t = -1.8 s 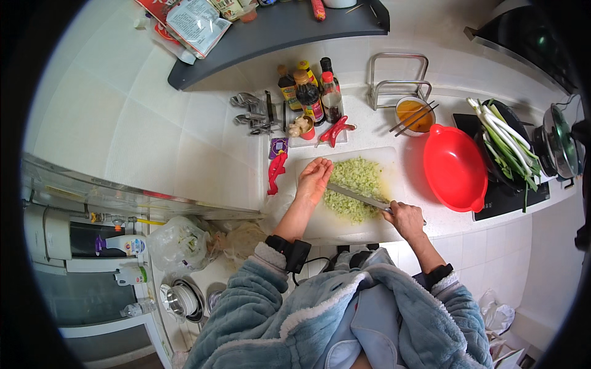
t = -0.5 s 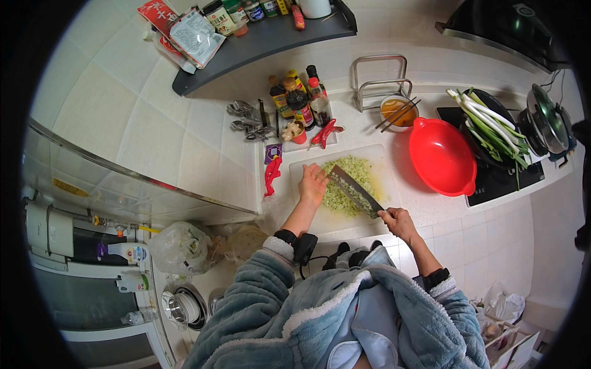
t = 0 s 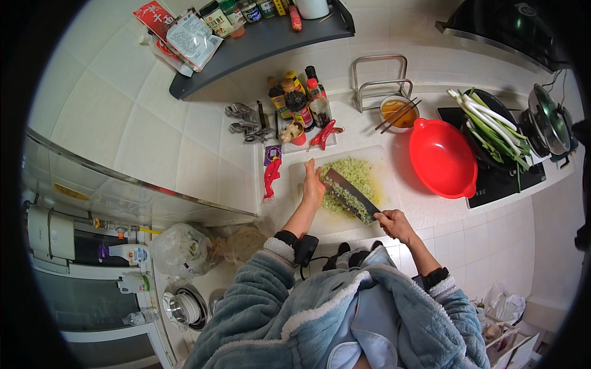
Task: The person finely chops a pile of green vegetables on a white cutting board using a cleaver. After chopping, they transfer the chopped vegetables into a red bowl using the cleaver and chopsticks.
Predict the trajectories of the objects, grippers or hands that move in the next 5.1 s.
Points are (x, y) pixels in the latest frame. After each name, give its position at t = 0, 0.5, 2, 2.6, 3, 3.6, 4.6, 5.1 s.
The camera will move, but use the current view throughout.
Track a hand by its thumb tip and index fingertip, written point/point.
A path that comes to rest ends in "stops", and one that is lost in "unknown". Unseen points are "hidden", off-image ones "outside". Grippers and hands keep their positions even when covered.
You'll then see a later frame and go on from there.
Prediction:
steel cleaver: (354, 196) (363, 192) (317, 183) (317, 181) (374, 157) (424, 154) (440, 164) (442, 164)
pair of dark chopsticks: (399, 114) (399, 114) (399, 114) (399, 116) (452, 154) (466, 166) (460, 165) (460, 163)
left hand: (305, 163)/(311, 160) (321, 179)/(316, 169) (330, 212)/(333, 208) (327, 213)/(329, 208) (378, 195)/(381, 190) (426, 181)/(426, 180) (434, 184)/(434, 183) (434, 184)/(435, 185)
right hand: (376, 214)/(383, 227) (381, 209)/(385, 226) (381, 137)/(381, 140) (381, 126)/(379, 131) (457, 185)/(459, 182) (465, 192)/(467, 194) (462, 189)/(464, 192) (463, 188)/(465, 192)

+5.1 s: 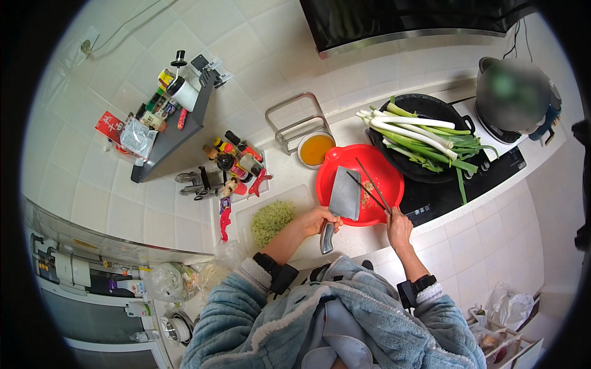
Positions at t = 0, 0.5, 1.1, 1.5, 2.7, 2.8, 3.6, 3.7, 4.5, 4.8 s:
steel cleaver: (344, 196) (338, 195) (336, 195) (339, 182) (349, 197) (349, 197) (336, 194) (339, 196) (336, 197) (327, 193)
pair of dark chopsticks: (371, 189) (374, 196) (380, 189) (389, 188) (358, 200) (359, 201) (370, 192) (363, 194) (367, 199) (382, 198)
left hand: (335, 219)/(339, 219) (330, 216)/(333, 218) (327, 219)/(330, 218) (327, 214)/(324, 209) (321, 197)/(323, 197) (320, 197)/(322, 197) (304, 196)/(308, 194) (307, 197)/(311, 196) (305, 199)/(309, 197) (294, 199)/(298, 197)
right hand: (388, 212)/(394, 215) (390, 222)/(395, 224) (396, 210)/(401, 212) (401, 209)/(406, 213) (370, 228)/(373, 229) (371, 228)/(374, 229) (384, 219)/(386, 220) (378, 221)/(381, 222) (382, 226)/(386, 227) (392, 223)/(396, 224)

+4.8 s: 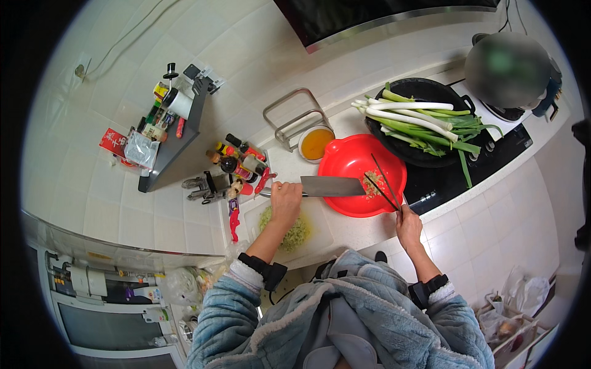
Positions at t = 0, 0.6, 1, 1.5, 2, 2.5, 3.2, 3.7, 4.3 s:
steel cleaver: (328, 186) (322, 192) (318, 196) (258, 247) (262, 248) (276, 239) (276, 240) (275, 227) (327, 202)
pair of dark chopsticks: (385, 187) (371, 187) (379, 187) (367, 186) (363, 193) (369, 197) (350, 202) (362, 199) (359, 206)
red plastic bowl: (362, 175) (362, 175) (362, 175) (362, 175) (362, 175) (365, 176) (345, 190) stops
left hand: (295, 195)/(299, 193) (293, 201)/(294, 200) (292, 219)/(288, 215) (264, 267)/(266, 267) (269, 267)/(271, 269) (282, 255)/(284, 257) (280, 257)/(281, 259) (276, 250)/(277, 252) (323, 208)/(323, 213)
right hand: (397, 212)/(401, 212) (391, 209)/(394, 209) (397, 208)/(398, 206) (385, 205)/(390, 207) (380, 213)/(388, 218) (385, 216)/(390, 215) (367, 222)/(371, 224) (377, 222)/(379, 225) (373, 235)/(374, 238)

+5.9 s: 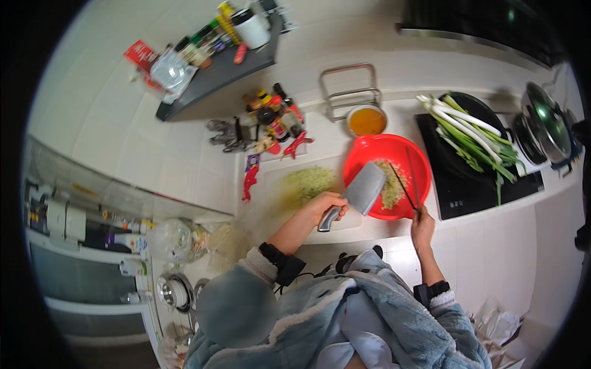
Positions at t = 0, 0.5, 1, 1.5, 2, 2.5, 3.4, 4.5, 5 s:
steel cleaver: (362, 191) (282, 191) (265, 196) (269, 191) (280, 187) (296, 188) (298, 198) (348, 176) (363, 182)
pair of dark chopsticks: (409, 184) (400, 188) (393, 191) (388, 189) (383, 196) (376, 201) (374, 205) (408, 192) (386, 199)
pile of chopped green vegetables: (311, 184) (311, 184) (311, 184) (311, 184) (311, 184) (311, 184) (315, 193) (361, 168) (387, 181)
left hand: (344, 201)/(344, 203) (276, 214)/(278, 215) (265, 217)/(266, 217) (268, 213)/(269, 215) (270, 206)/(272, 208) (283, 206)/(283, 206) (284, 211)/(284, 213) (324, 190)/(326, 192) (354, 182)/(354, 188)
right hand: (414, 212)/(416, 211) (410, 215)/(409, 217) (403, 218)/(404, 224) (398, 217)/(400, 221) (396, 223)/(396, 228) (388, 229)/(389, 233) (384, 231)/(385, 234) (413, 223)/(411, 225) (397, 226)/(396, 227)

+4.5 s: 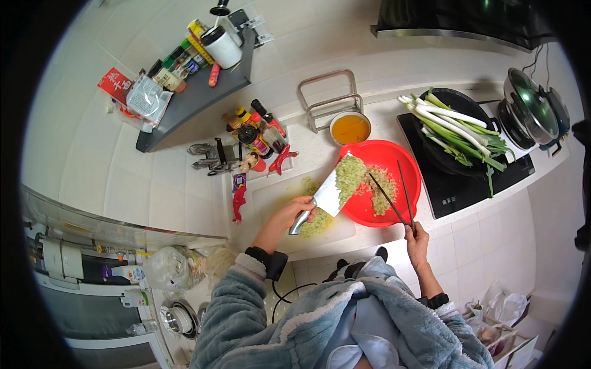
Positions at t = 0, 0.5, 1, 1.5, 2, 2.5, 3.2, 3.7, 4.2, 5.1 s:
steel cleaver: (337, 187) (353, 191) (352, 196) (329, 198) (282, 242) (292, 243) (301, 218) (295, 215) (343, 188) (360, 182)
pair of dark chopsticks: (399, 196) (378, 206) (382, 190) (395, 194) (379, 190) (382, 194) (392, 197) (395, 197) (401, 192) (391, 198)
pile of chopped green vegetables: (349, 178) (378, 187) stops
left hand: (314, 204)/(316, 206) (343, 192)/(344, 199) (335, 200)/(334, 207) (311, 220)/(312, 221) (288, 269)/(288, 267) (302, 267)/(302, 266) (320, 234)/(320, 234) (312, 237)/(312, 236) (342, 215)/(342, 216) (356, 190)/(358, 192)
right hand: (407, 226)/(405, 229) (391, 231)/(391, 232) (396, 215)/(397, 216) (407, 218)/(408, 219) (398, 211)/(399, 214) (402, 215)/(403, 218) (410, 220)/(409, 222) (412, 221)/(412, 224) (414, 220)/(413, 223) (402, 226)/(400, 226)

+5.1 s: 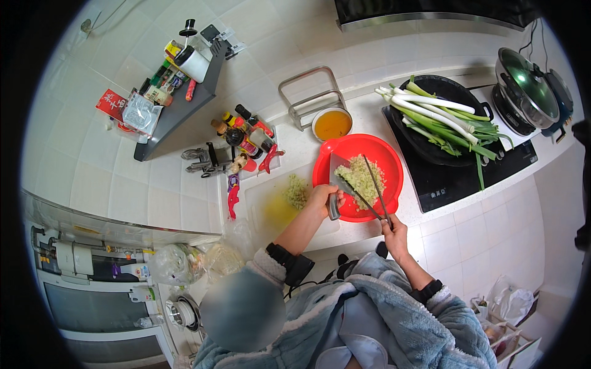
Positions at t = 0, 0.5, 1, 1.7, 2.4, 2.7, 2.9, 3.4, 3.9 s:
steel cleaver: (339, 177) (341, 182) (326, 193) (261, 194) (278, 205) (278, 186) (282, 183) (277, 192) (290, 178)
pair of dark chopsticks: (371, 193) (369, 189) (376, 186) (354, 202) (349, 209) (352, 213) (358, 216) (353, 214) (347, 216)
left hand: (335, 186)/(337, 188) (334, 192)/(334, 195) (313, 208)/(314, 210) (258, 217)/(255, 213) (270, 225)/(267, 220) (270, 208)/(268, 202) (272, 204)/(270, 197) (260, 212)/(261, 204) (274, 195)/(276, 191)
right hand: (383, 221)/(381, 221) (378, 217)/(379, 217) (386, 215)/(386, 215) (360, 233)/(359, 232) (351, 242)/(351, 241) (353, 246)/(353, 245) (357, 249)/(357, 248) (353, 248)/(354, 247) (348, 246)/(351, 247)

